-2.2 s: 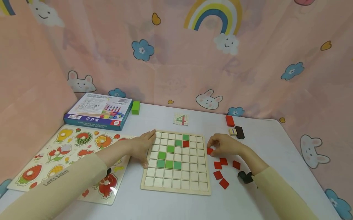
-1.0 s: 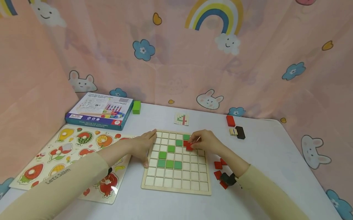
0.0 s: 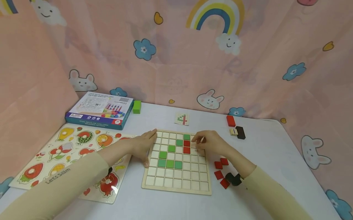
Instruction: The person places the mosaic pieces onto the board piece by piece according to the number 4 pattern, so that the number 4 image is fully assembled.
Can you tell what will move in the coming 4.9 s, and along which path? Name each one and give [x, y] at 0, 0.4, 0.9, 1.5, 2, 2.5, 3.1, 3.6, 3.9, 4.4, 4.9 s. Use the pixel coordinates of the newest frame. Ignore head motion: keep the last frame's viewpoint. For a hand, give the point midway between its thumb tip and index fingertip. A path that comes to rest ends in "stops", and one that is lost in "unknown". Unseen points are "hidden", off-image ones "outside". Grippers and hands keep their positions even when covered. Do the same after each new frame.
red square mosaic tile: [224, 161] [224, 161] [224, 161] [225, 158] [208, 149] [190, 154] [187, 158] stops
red square mosaic tile: [218, 165] [218, 165] [218, 165] [218, 165] [218, 165] [218, 165] [218, 165] [218, 165] [218, 165] [218, 163] [213, 155]
right hand: [195, 145] [220, 154] [225, 162] [226, 158] [209, 147] [191, 152] [188, 157] [193, 156] [214, 161] [219, 165] [214, 156]

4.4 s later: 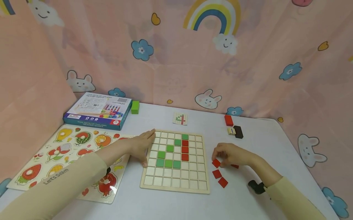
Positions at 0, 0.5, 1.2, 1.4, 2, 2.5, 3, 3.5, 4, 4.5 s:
red square mosaic tile: [216, 163] [211, 154] [187, 162] [185, 165] stops
red square mosaic tile: [217, 174] [217, 174] [217, 174] [217, 174] [217, 174] [216, 174] [216, 170] [197, 164] [185, 172] [185, 174]
right hand: [217, 164] [212, 155] [188, 161] [186, 164] [197, 164] [218, 175] [217, 170] [197, 164] [187, 170] [193, 168]

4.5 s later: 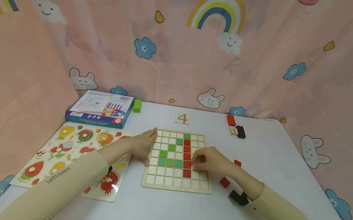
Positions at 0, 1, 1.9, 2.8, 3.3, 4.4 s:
red square mosaic tile: [238, 163] [236, 163] [204, 166] [187, 183] stops
red square mosaic tile: [225, 182] [225, 182] [225, 182] [225, 182] [225, 182] [216, 171]
right hand: [195, 167] [237, 165] [203, 165] [188, 182] [213, 174] [216, 171]

